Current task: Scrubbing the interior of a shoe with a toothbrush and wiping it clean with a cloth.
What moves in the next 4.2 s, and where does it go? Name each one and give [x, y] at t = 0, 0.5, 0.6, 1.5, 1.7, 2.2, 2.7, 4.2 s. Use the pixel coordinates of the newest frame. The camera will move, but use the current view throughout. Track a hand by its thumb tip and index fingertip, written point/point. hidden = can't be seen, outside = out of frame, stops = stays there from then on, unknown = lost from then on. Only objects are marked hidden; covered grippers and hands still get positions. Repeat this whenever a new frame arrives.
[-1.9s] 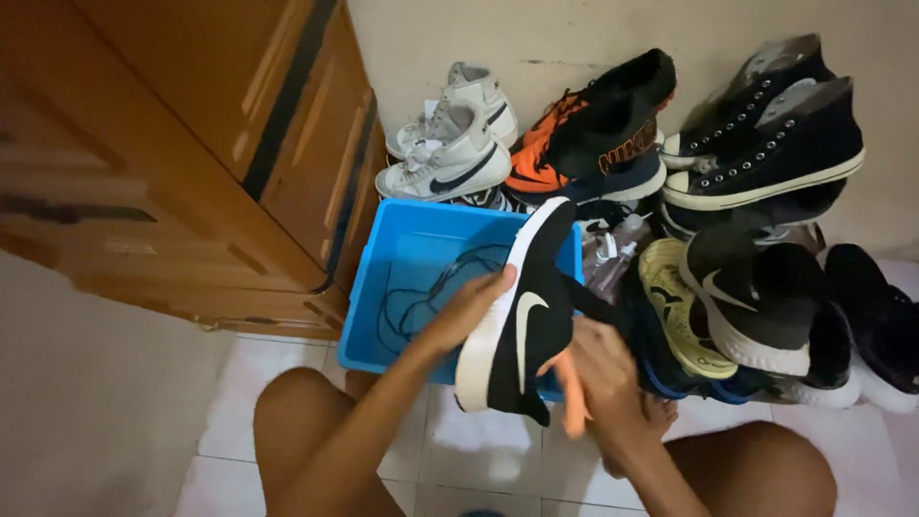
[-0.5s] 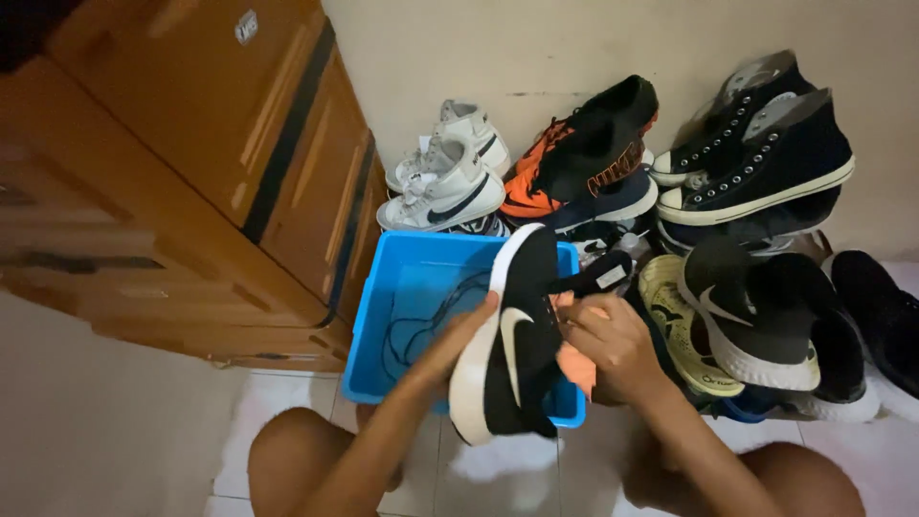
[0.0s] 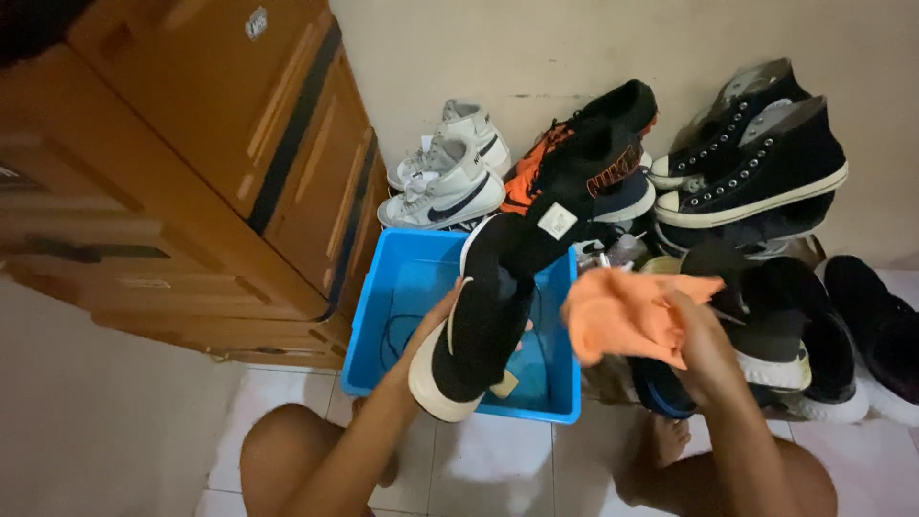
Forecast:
black Nike running shoe with white sole: [481, 313] [501, 308] [500, 309] [494, 311] [500, 309] [507, 306] [505, 301] [508, 297]
orange cloth: [629, 316] [671, 310] [651, 329] [669, 400] [694, 406] [630, 391] [642, 426] [656, 471]
left hand: [462, 278]/[505, 298] [456, 291]/[479, 288] [452, 290]/[468, 284] [449, 294]/[481, 279] [453, 289]/[484, 276] [460, 289]/[490, 270] [453, 289]/[487, 275] [469, 299]/[490, 278]
right hand: [670, 296]/[638, 287] [693, 301]/[647, 273] [682, 308]/[631, 268] [700, 418]/[673, 375] [713, 422]/[729, 361] [698, 392]/[667, 336] [686, 342]/[659, 327] [679, 435]/[657, 437]

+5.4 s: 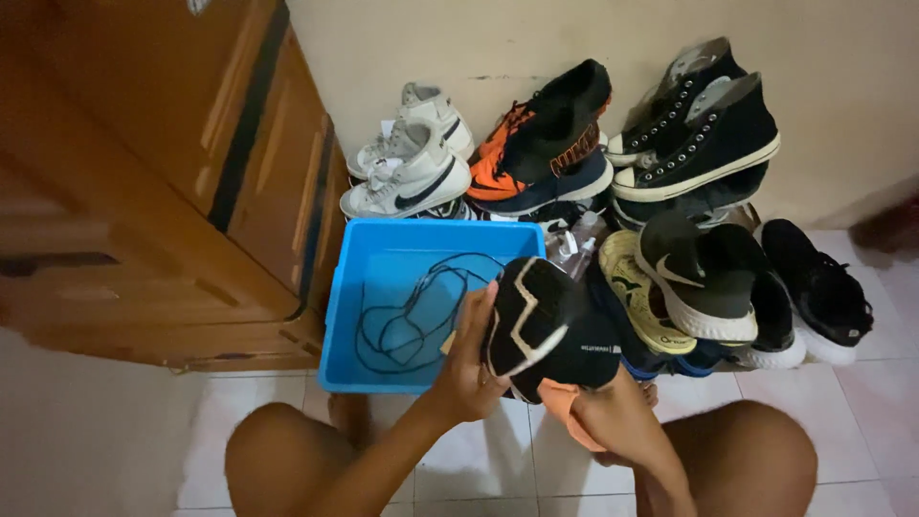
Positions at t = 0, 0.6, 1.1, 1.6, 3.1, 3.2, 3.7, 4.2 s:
black Nike running shoe with white sole: [540, 327] [544, 325] [561, 351] [555, 356] [522, 360] [519, 364] [521, 364] [523, 385]
orange cloth: [566, 408] [582, 383] [577, 415] [560, 419] hidden hidden [607, 428] [600, 445]
left hand: [512, 365]/[497, 286] [521, 357]/[501, 285] [521, 378]/[528, 301] [498, 370]/[506, 274] [422, 332]/[454, 290] [438, 341]/[466, 304] [413, 335]/[457, 297] [432, 347]/[474, 311]
right hand: [574, 390]/[555, 376] [604, 403]/[578, 382] [583, 395]/[576, 364] [581, 407]/[564, 387] [569, 388]/[558, 366] [505, 413]/[555, 383] [585, 398]/[549, 391] [559, 421]/[541, 385]

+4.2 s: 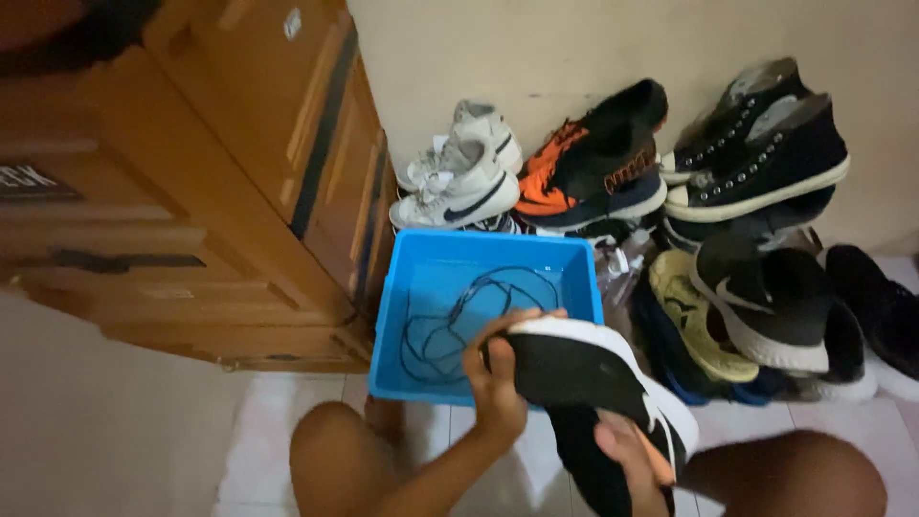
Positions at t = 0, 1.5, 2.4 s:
black Nike running shoe with white sole: [592, 388] [485, 307] [545, 347]
orange cloth: [650, 455] [552, 419] [627, 471]
left hand: [503, 346]/[538, 314] [448, 236]/[442, 245] [476, 239]/[490, 253]
right hand: [608, 429]/[587, 392] [620, 409]/[583, 412] [562, 482]/[632, 376]

